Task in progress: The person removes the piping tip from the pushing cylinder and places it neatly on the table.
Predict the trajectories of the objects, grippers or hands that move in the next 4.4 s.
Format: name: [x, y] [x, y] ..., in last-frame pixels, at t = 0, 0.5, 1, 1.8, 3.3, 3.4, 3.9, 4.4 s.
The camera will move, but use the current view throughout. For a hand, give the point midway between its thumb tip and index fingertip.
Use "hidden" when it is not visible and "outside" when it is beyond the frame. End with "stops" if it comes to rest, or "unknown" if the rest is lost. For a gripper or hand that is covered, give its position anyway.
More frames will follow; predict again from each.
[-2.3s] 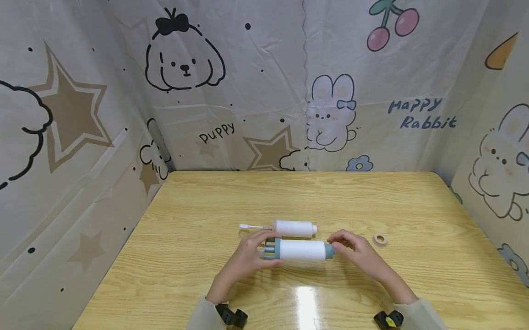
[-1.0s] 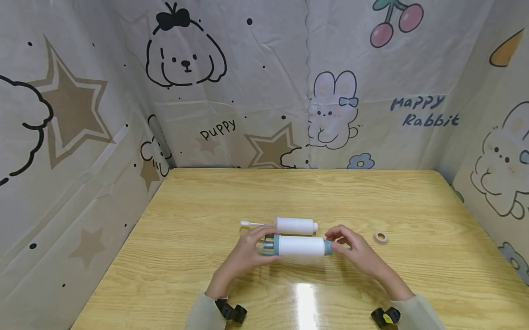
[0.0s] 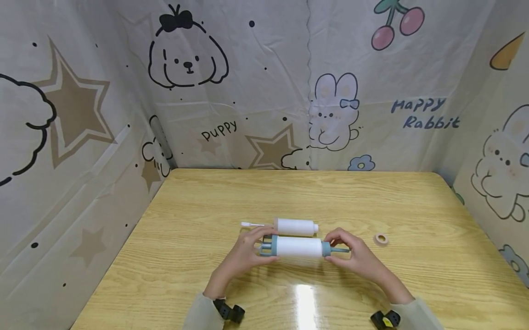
teal screw ring cap: [326, 248] [327, 248] [326, 248] [331, 246] [330, 247] [330, 247] [321, 249] [311, 253]
left hand: [278, 244] [278, 244] [276, 245] [276, 248] [278, 251] [278, 248] [293, 246] [305, 251]
right hand: [322, 246] [326, 245] [321, 247] [327, 245] [327, 246] [326, 246] [317, 248] [309, 252]

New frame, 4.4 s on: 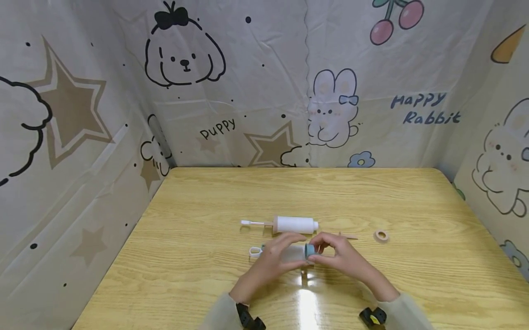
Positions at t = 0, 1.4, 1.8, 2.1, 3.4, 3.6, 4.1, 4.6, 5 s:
teal screw ring cap: [310, 251] [306, 251] [307, 254] [308, 254] [308, 248] [311, 247] [325, 247] [342, 246] [352, 247]
thin teal piping tip: hidden [316, 252] [302, 254] [302, 254] [297, 249] [297, 248] [297, 246] [308, 246] [320, 246]
left hand: [305, 249] [303, 251] [303, 253] [304, 254] [298, 248] [297, 248] [297, 245] [308, 244] [319, 244]
right hand: [308, 250] [318, 252] [314, 254] [314, 254] [305, 248] [308, 247] [321, 246] [336, 245] [347, 246]

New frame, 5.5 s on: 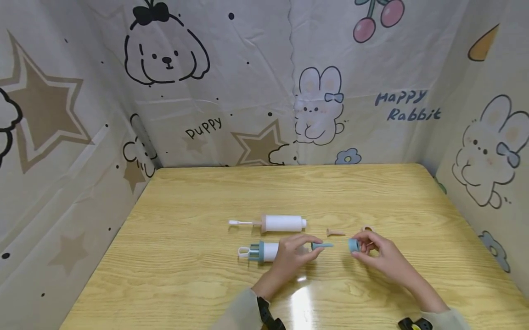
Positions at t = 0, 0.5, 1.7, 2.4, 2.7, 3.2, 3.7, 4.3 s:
teal screw ring cap: [353, 245] [367, 247] [379, 254] [380, 255] [380, 255] [380, 255] [380, 256] hidden
thin teal piping tip: [322, 245] [334, 247] [346, 251] [347, 254] [347, 256] [345, 261] [344, 260] hidden
left hand: [320, 244] [332, 246] [344, 249] [345, 252] [344, 255] [342, 259] [340, 259] unknown
right hand: [348, 244] [361, 245] [372, 254] stops

